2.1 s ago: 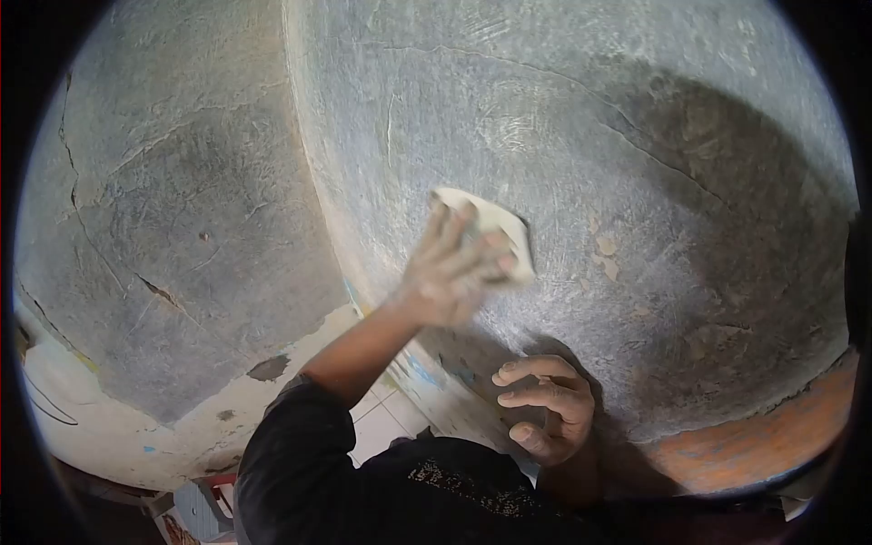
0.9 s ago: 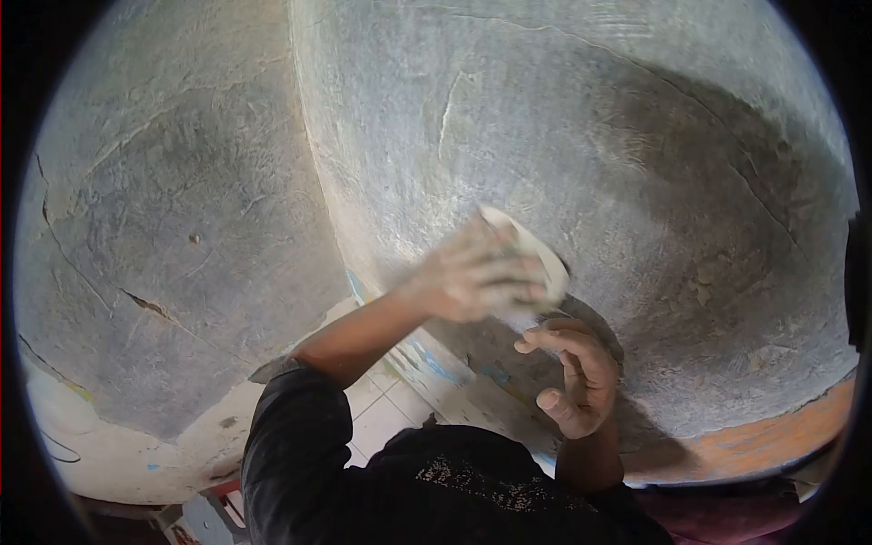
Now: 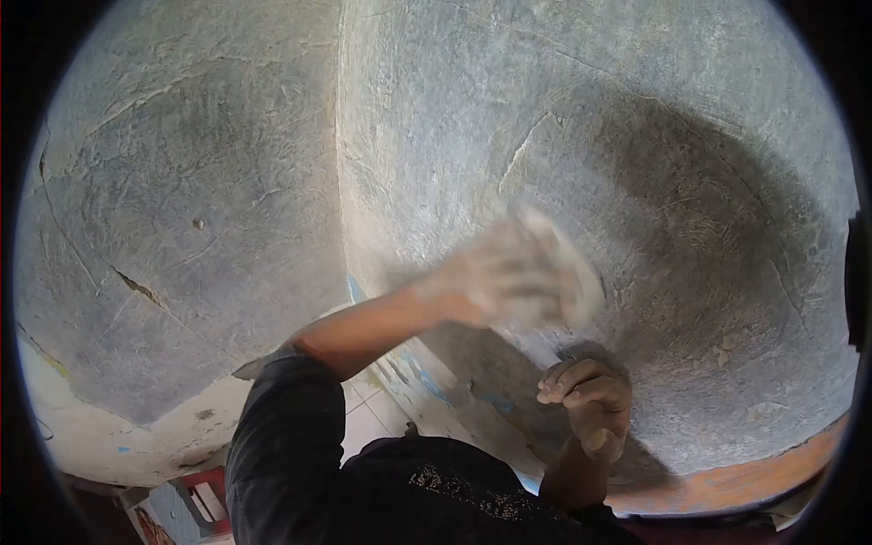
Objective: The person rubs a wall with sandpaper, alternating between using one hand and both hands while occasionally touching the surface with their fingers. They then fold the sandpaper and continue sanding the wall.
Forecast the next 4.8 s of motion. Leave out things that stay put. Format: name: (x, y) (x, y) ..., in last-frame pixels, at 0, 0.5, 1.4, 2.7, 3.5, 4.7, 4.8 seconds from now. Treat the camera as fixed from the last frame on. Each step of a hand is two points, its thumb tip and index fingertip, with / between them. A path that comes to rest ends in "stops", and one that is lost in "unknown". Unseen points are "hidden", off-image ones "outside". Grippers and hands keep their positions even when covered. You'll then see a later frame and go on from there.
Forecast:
folded sandpaper sheet: (556, 270) (587, 307) (563, 307) (554, 327) (501, 316) (451, 276) (415, 245)
left hand: (545, 316)/(567, 311) (569, 345)/(587, 337) (545, 331)/(582, 331) (571, 365)/(567, 324) (507, 354)/(516, 325) (450, 302)/(460, 279) (445, 288)/(455, 264)
right hand: (595, 446)/(563, 401) (608, 454)/(574, 413) (604, 447)/(573, 408) (632, 499)/(618, 483) (524, 415)/(508, 394) (458, 337)/(446, 321) (463, 339)/(450, 324)

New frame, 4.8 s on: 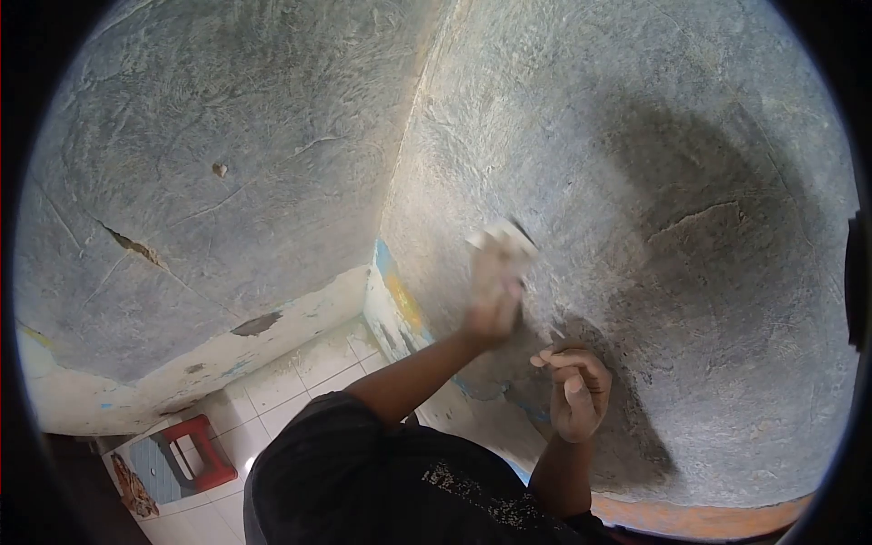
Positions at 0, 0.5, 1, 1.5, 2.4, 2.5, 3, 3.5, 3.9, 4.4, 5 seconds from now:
folded sandpaper sheet: (503, 245) (525, 249) (532, 182) (590, 186) (634, 230) (576, 174) (522, 141) (560, 168) (624, 115) (737, 226) (775, 303)
left hand: (530, 302)/(544, 277) (527, 291)/(543, 260) (549, 235)/(550, 197) (606, 254)/(618, 210) (623, 296)/(652, 259) (589, 233)/(597, 190) (515, 187)/(538, 164) (529, 204)/(559, 196) (587, 165)/(635, 147) (683, 242)/(731, 262) (731, 296)/(754, 331)
right hand: (573, 382)/(553, 357) (569, 376)/(545, 350) (576, 377)/(555, 354) (607, 395)/(580, 381) (609, 423)/(577, 402) (615, 422)/(583, 399) (618, 359)/(571, 294) (596, 347)/(546, 273) (584, 351)/(534, 280) (662, 442)/(640, 375) (672, 480)/(656, 424)

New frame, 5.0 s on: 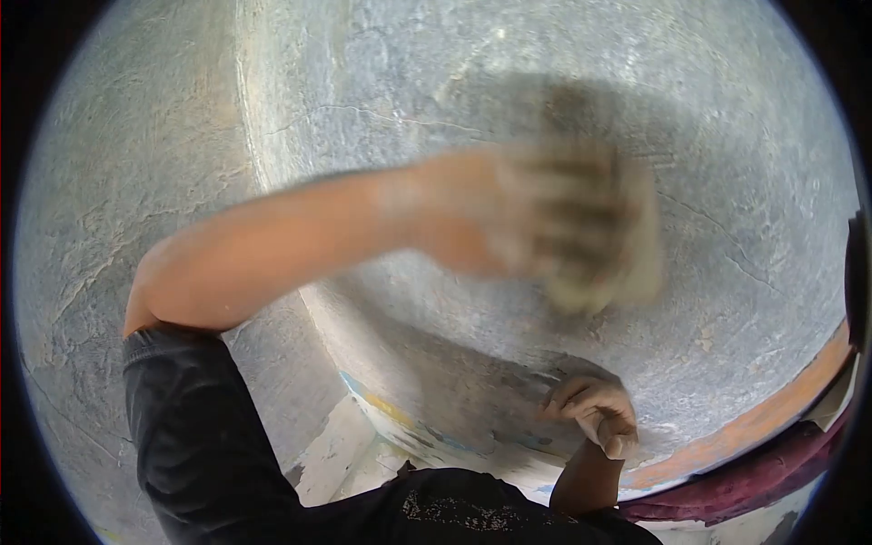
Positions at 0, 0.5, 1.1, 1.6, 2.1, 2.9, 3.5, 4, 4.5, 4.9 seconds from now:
folded sandpaper sheet: (606, 234) (702, 109) (702, 286) (724, 228) (585, 208) (367, 132) (329, 184) (331, 177) (330, 132) (337, 159)
left hand: (548, 271)/(598, 278) (614, 175)/(675, 165) (624, 320)/(654, 307) (539, 202)/(607, 149) (431, 201)/(462, 138) (330, 232)/(320, 187) (317, 242)/(307, 202) (316, 247)/(304, 206) stops
right hand: (616, 452)/(564, 414) (614, 479)/(624, 456) (655, 339)/(669, 301) (719, 277)/(704, 211) (641, 200)/(589, 141) (377, 200)/(345, 182) (342, 206)/(325, 192) (349, 189)/(323, 169) (321, 210)/(317, 186) (339, 190)/(329, 170)

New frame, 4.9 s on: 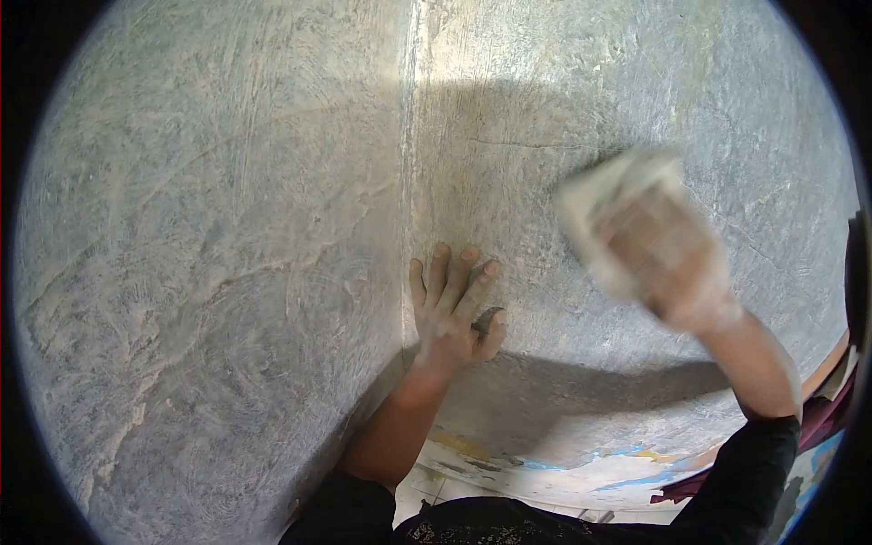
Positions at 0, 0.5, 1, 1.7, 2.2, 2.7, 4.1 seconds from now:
folded sandpaper sheet: (621, 221) (588, 277) (606, 246) (580, 308) (614, 249) (609, 242) (645, 221)
right hand: (622, 259)/(609, 231) (609, 320)/(585, 294) (632, 257)/(625, 224) (637, 333)/(612, 324) (624, 285)/(612, 266) (608, 277)/(593, 263) (629, 255)/(630, 230)

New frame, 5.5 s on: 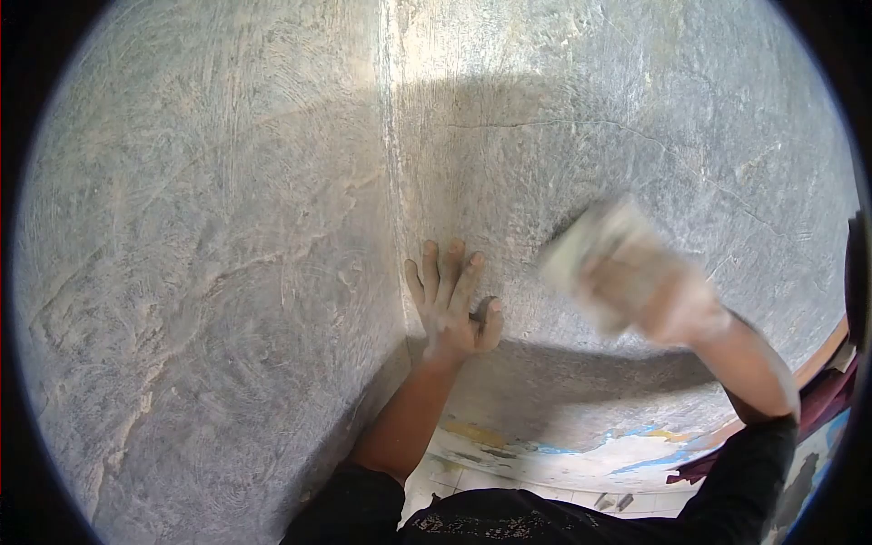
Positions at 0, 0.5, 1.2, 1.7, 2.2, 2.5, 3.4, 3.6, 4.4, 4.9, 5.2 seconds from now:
folded sandpaper sheet: (599, 262) (670, 177) (715, 174) (666, 313) (774, 239) (752, 275) (720, 307) (788, 224) (715, 254) (766, 233) (761, 253)
left hand: (497, 298)/(474, 250) (499, 300)/(473, 252) (516, 304)/(486, 251) (570, 325)/(539, 267) (649, 363)/(649, 321) (648, 360)/(640, 318) (648, 366)/(621, 307) (630, 372)/(612, 306) (564, 376)/(538, 309) (617, 378)/(597, 308) (630, 377)/(611, 309)
right hand: (611, 301)/(603, 287) (648, 249)/(638, 229) (707, 239)/(699, 214) (694, 317)/(687, 303) (764, 288)/(772, 271) (749, 322)/(749, 309) (735, 325)/(728, 317) (777, 274)/(778, 248) (709, 287)/(710, 253) (717, 286)/(726, 264) (738, 298)/(746, 272)

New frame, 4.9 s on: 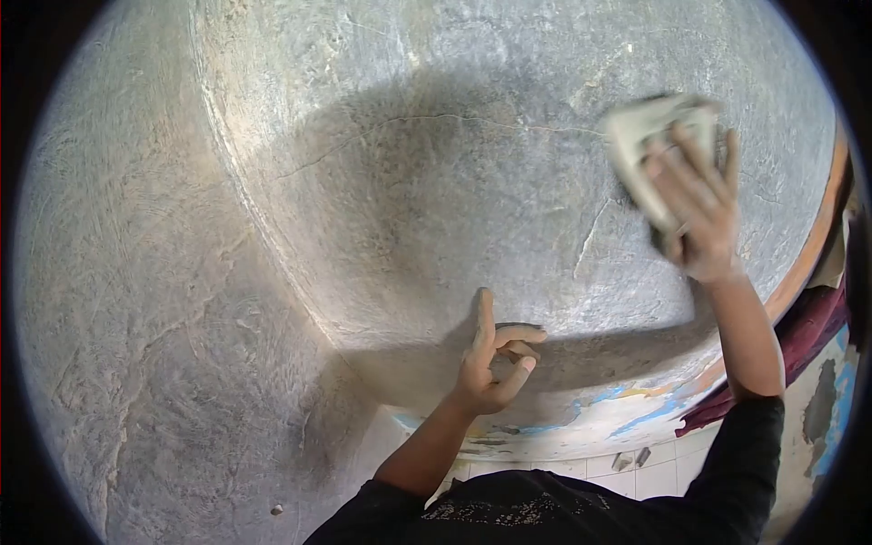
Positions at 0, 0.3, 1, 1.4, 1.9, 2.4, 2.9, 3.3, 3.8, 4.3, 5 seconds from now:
folded sandpaper sheet: (661, 157) (660, 182) (718, 200) (659, 291) (758, 197) (670, 296) (763, 191) (671, 254) (674, 232) (654, 209) (603, 195)
left hand: (526, 357)/(480, 293) (543, 353)/(494, 290) (578, 372)/(541, 310) (601, 375)/(564, 313) (610, 373)/(579, 312) (609, 371)/(582, 309) (598, 370)/(572, 310) (587, 373)/(558, 311) (567, 370)/(531, 310) (536, 373)/(494, 314) (481, 386)/(439, 324)
right hand: (617, 235)/(610, 209) (642, 242)/(642, 210) (690, 262)/(690, 220) (681, 296)/(678, 269) (717, 256)/(723, 215) (695, 297)/(690, 270) (716, 252)/(712, 223) (669, 296)/(664, 271) (673, 270)/(674, 227) (656, 242)/(654, 201) (575, 262)/(573, 218)

